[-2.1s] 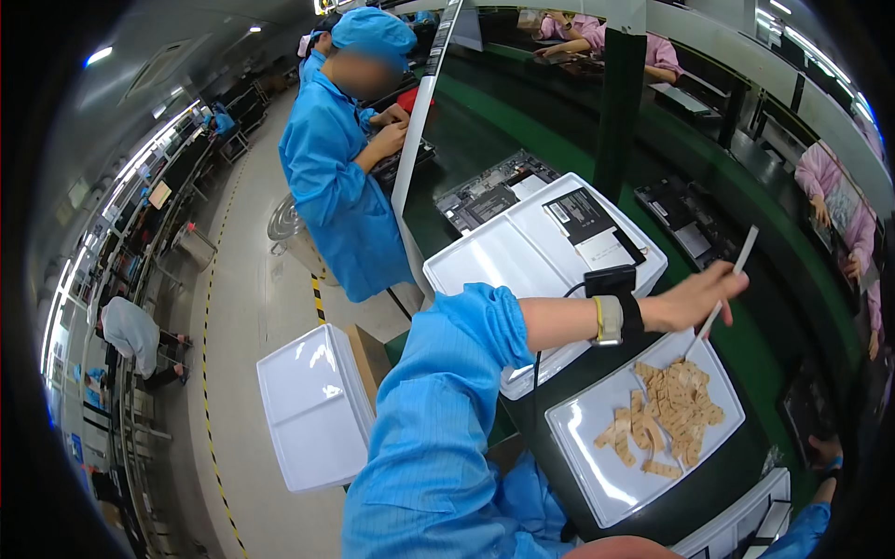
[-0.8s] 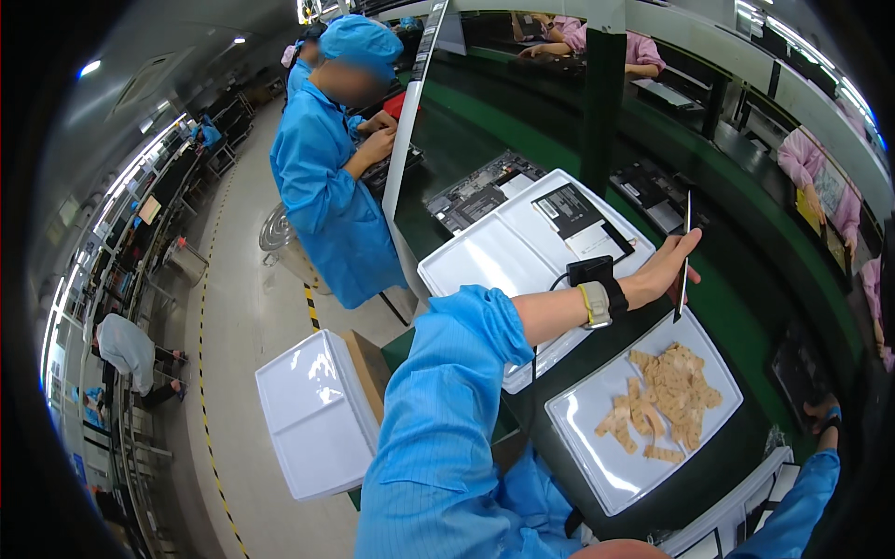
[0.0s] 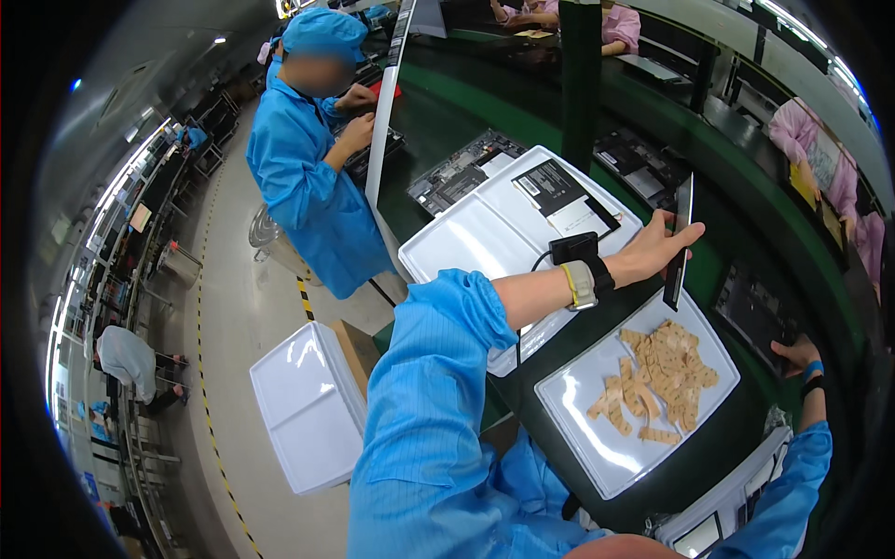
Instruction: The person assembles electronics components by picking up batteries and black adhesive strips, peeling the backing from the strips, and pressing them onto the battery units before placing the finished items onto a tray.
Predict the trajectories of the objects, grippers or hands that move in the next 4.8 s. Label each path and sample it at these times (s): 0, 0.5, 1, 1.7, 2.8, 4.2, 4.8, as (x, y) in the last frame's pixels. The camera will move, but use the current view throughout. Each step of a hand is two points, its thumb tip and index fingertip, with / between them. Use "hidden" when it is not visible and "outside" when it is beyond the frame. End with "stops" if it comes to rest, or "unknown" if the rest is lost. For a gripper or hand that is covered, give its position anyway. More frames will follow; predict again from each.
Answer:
flat black and silver battery: (680, 240) (725, 263) (772, 262) (784, 310) (743, 301) (739, 282) (739, 282)
open black tablet chassis: (758, 314) (740, 278) stops
flat black and silver battery: (565, 201) (565, 201) (565, 201) (565, 201) (565, 201) (569, 210) (703, 336)
left hand: (700, 224)/(676, 223) (739, 281)/(705, 217) (760, 281)/(773, 215) (746, 313)/(757, 285) (703, 302)/(724, 248) (552, 228)/(575, 182) (703, 304)/(691, 277)
right hand: (774, 343)/(789, 333) (798, 247)/(789, 255) (800, 249)/(805, 214) (802, 316)/(814, 299) (735, 331)/(757, 283) (715, 320)/(720, 284) (744, 322)/(748, 299)

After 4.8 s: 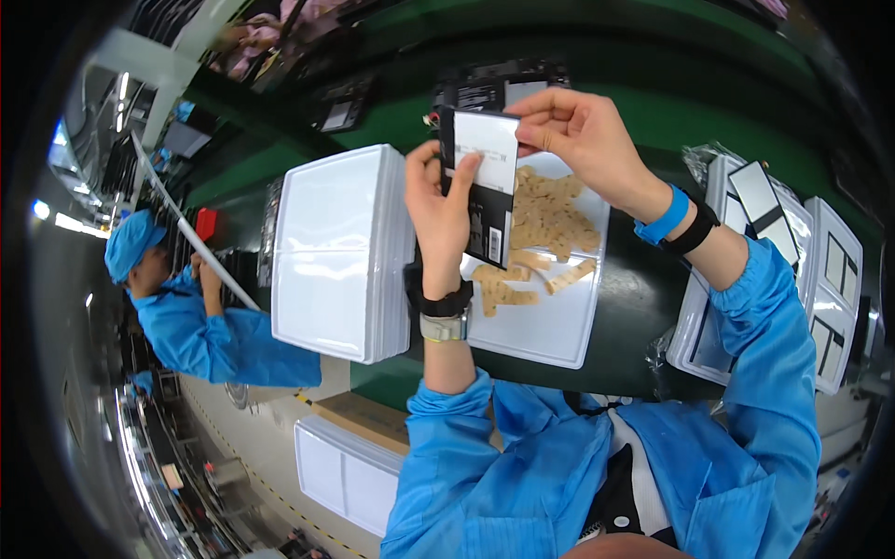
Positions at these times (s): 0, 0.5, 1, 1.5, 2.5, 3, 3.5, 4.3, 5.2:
flat black and silver battery: (478, 184) (508, 185) (481, 187) (438, 199) (383, 223) (360, 278) (346, 247) (519, 59) (615, 67)
open black tablet chassis: hidden hidden hidden hidden (854, 181) (823, 165) (774, 137) (592, 90) (551, 89)
tan adhesive backing strip: hidden hidden (527, 159) (508, 162) hidden hidden hidden hidden hidden
left hand: (473, 152)/(447, 142) (493, 164)/(482, 155) (482, 169)/(477, 146) (402, 195)/(428, 148) (329, 237)/(376, 162) (316, 291)/(342, 225) (307, 232)/(338, 176) (551, 47)/(483, 23) (593, 113)/(592, 83)
right hand: (519, 127)/(506, 105) (535, 164)/(532, 158) (551, 151)/(543, 143) (537, 171)/(526, 159) (774, 98)/(771, 93) (817, 162)/(824, 161) unknown

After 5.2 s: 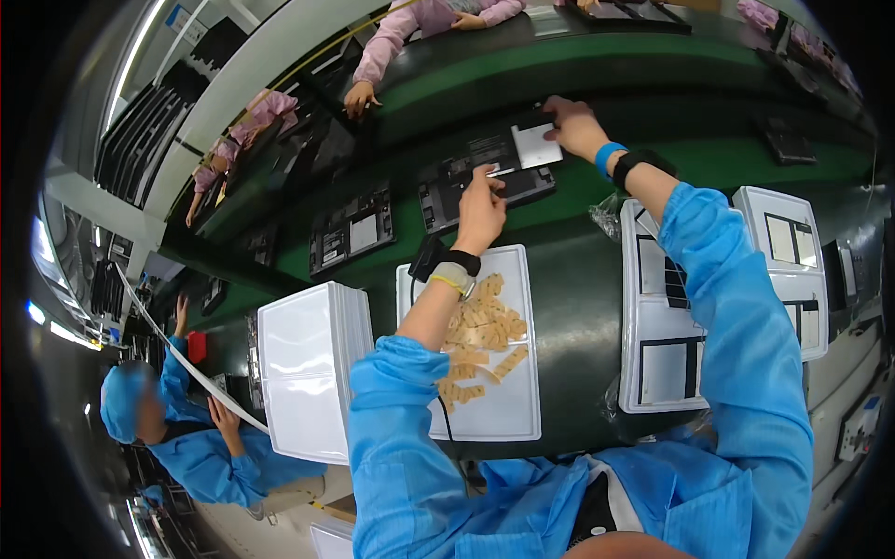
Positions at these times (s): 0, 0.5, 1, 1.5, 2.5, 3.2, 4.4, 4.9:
flat black and silver battery: (512, 151) (485, 185) (470, 193) (463, 199) (412, 224) stops
white plastic battery tray: (301, 373) (301, 373) (301, 373) (301, 373) (301, 373) (290, 369) outside (353, 549)
left hand: (504, 200)/(495, 173) (480, 221)/(453, 166) (480, 222)/(452, 170) (486, 214)/(461, 176) (318, 241)/(316, 222) (235, 392)/(232, 383) outside outside
right hand: (554, 133)/(554, 107) (512, 171)/(508, 148) (527, 199)/(501, 146) (507, 204)/(484, 155) (487, 192)/(472, 163) (463, 252)/(450, 244) (470, 234)/(453, 225) (477, 239)/(462, 230)

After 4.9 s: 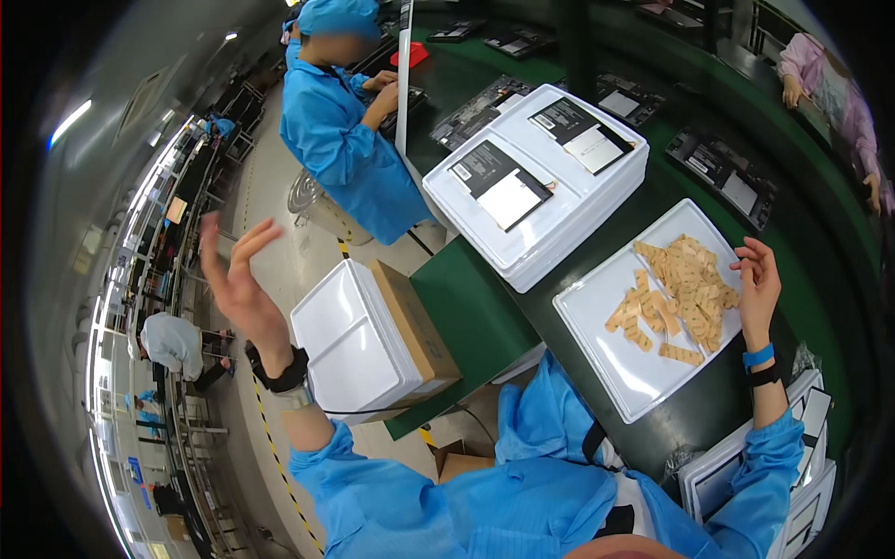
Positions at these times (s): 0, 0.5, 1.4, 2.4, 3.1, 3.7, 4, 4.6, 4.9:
flat black and silver battery: (580, 136) (580, 136) (653, 130) (701, 239) (675, 223) (630, 200) (623, 194) (630, 205) (654, 209)
open black tablet chassis: hidden hidden (857, 433) (857, 433) (857, 433) (857, 433) (857, 433) (854, 415) (852, 407)
tan adhesive backing strip: hidden hidden hidden hidden (713, 236) (755, 225) hidden hidden hidden
left hand: (235, 259)/(231, 218) (570, 153)/(574, 127) (667, 121)/(665, 101) (721, 233)/(700, 197) (669, 189)/(686, 181) (601, 159)/(653, 159) (598, 163)/(644, 156) (611, 172)/(647, 159) (631, 171)/(660, 159)
right hand: (748, 257)/(748, 239) (734, 266)/(728, 254) (746, 212)/(740, 196) (733, 243)/(729, 235) (733, 248)/(734, 236) (763, 258)/(765, 246) (727, 341)/(725, 330) unknown

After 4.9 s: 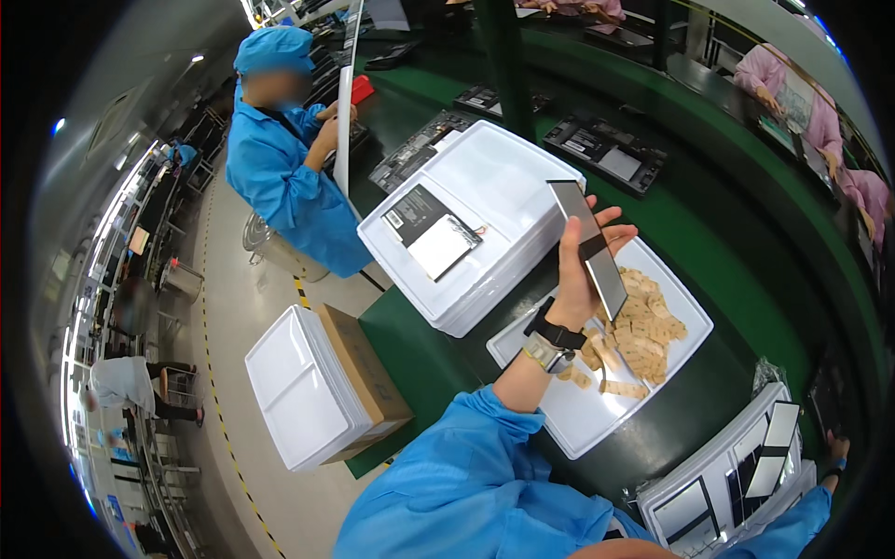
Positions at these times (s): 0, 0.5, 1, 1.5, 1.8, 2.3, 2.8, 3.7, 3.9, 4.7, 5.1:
flat black and silver battery: (590, 247) (586, 245) (573, 252) (621, 252) (634, 263) (644, 263) (782, 319) (776, 285) (770, 280) (751, 266) (727, 251)
open black tablet chassis: (829, 398) (798, 324) (771, 291) stops
left hand: (563, 213)/(596, 195) (570, 213)/(600, 196) (581, 214)/(608, 201) (556, 202)/(599, 197) (563, 207)/(608, 206) (587, 207)/(623, 202) (750, 328)/(796, 247) (735, 259)/(742, 240) (715, 263)/(736, 212) (696, 270)/(718, 219) (709, 277)/(717, 217)
right hand: (829, 438)/(838, 427) (806, 362)/(818, 359) (800, 336)/(812, 334) (565, 441)/(586, 431) (543, 508)/(578, 505) (692, 375)/(704, 356) (799, 297)/(812, 249) (773, 283)/(781, 258) (760, 275)/(768, 252) (728, 300)/(754, 254) (725, 288)/(749, 246)

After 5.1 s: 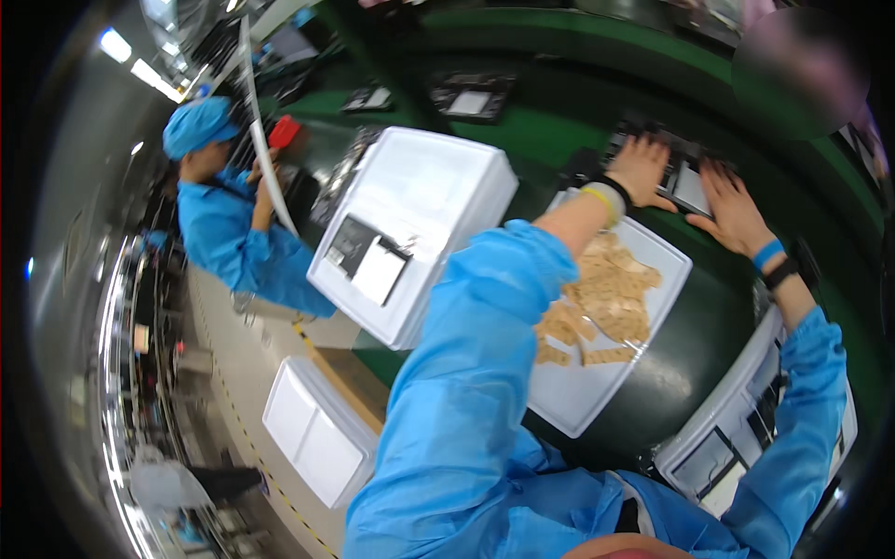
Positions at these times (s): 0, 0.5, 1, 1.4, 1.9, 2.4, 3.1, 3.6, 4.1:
flat black and silver battery: (675, 182) (651, 180) (634, 175) stops
flat black and silver battery: (368, 259) (368, 259) (368, 259) (367, 248) (522, 163) (577, 168) (574, 157) (548, 150) (533, 153)
left hand: (674, 208)/(665, 142) (663, 201)/(649, 149) (408, 258)/(411, 216) (374, 263)/(365, 218) (518, 146)/(507, 101) (571, 156)/(554, 127) (560, 140)/(540, 117) (557, 132)/(536, 119) (546, 132)/(517, 124)
right hand: (694, 215)/(707, 162) (680, 207)/(691, 161) (684, 202)/(692, 159) (662, 172)/(666, 140) (600, 141)/(592, 121) (642, 144)/(635, 129) (611, 153)/(603, 142) (604, 138)/(595, 125) (553, 168)/(551, 155)

